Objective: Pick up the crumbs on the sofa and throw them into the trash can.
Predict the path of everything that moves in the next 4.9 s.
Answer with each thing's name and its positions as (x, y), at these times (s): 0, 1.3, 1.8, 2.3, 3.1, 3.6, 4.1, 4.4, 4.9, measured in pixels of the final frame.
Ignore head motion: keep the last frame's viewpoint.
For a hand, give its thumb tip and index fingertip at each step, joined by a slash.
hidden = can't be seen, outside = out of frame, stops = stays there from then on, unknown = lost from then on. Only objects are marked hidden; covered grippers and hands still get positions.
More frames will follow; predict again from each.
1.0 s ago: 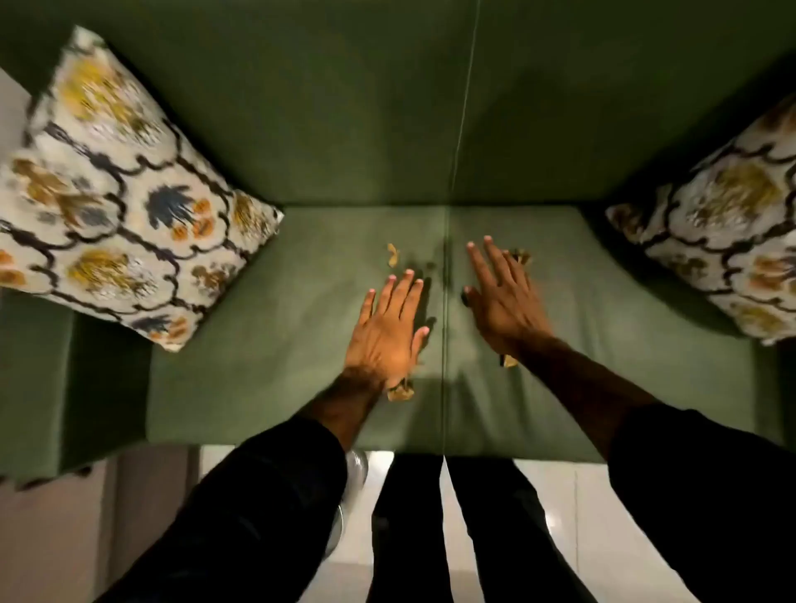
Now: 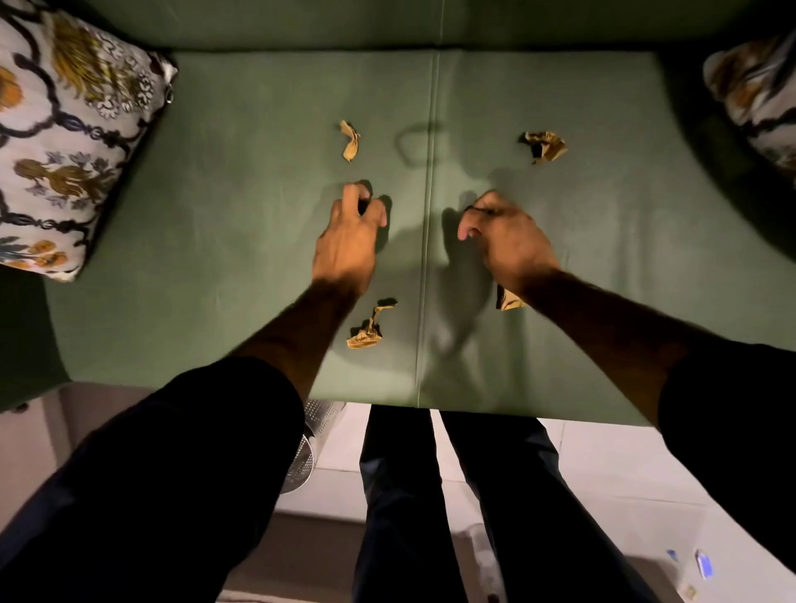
long yellow-brown scrap: (368, 331) (368, 331) (368, 331) (368, 331) (397, 319) (511, 184) (475, 260) hidden hidden
flat yellow-brown scrap: (510, 300) (510, 300) (510, 300) (510, 300) (507, 284) hidden hidden hidden hidden
crumpled yellow-brown scrap: (544, 147) (544, 147) (544, 147) (544, 147) (544, 147) (538, 132) (487, 228) (365, 370) (256, 485)
left hand: (360, 238)/(376, 221) (252, 327)/(265, 311) (258, 485)/(263, 473) (256, 478)/(249, 464) (389, 325)/(401, 314) (517, 162)/(518, 138) (471, 258)/(473, 257) (351, 411)/(358, 398) (245, 494)/(247, 479)
right hand: (478, 233)/(468, 238) (285, 360)/(276, 368) (255, 463)/(257, 470) (287, 453)/(272, 430) (497, 291)/(502, 271) (538, 160)/(530, 160) (502, 248)/(488, 250) (384, 386)/(379, 387) (268, 485)/(276, 482)

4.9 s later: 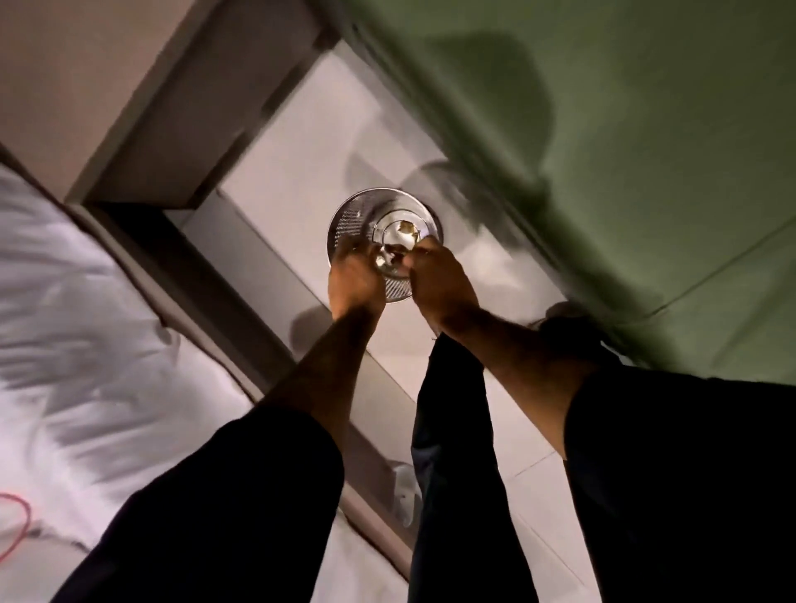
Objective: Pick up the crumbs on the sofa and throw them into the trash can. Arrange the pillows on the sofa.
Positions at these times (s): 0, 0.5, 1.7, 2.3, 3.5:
left hand: (374, 257)/(378, 247) (386, 266)/(376, 233) outside outside outside
right hand: (412, 269)/(408, 275) (425, 274)/(411, 256) outside outside outside

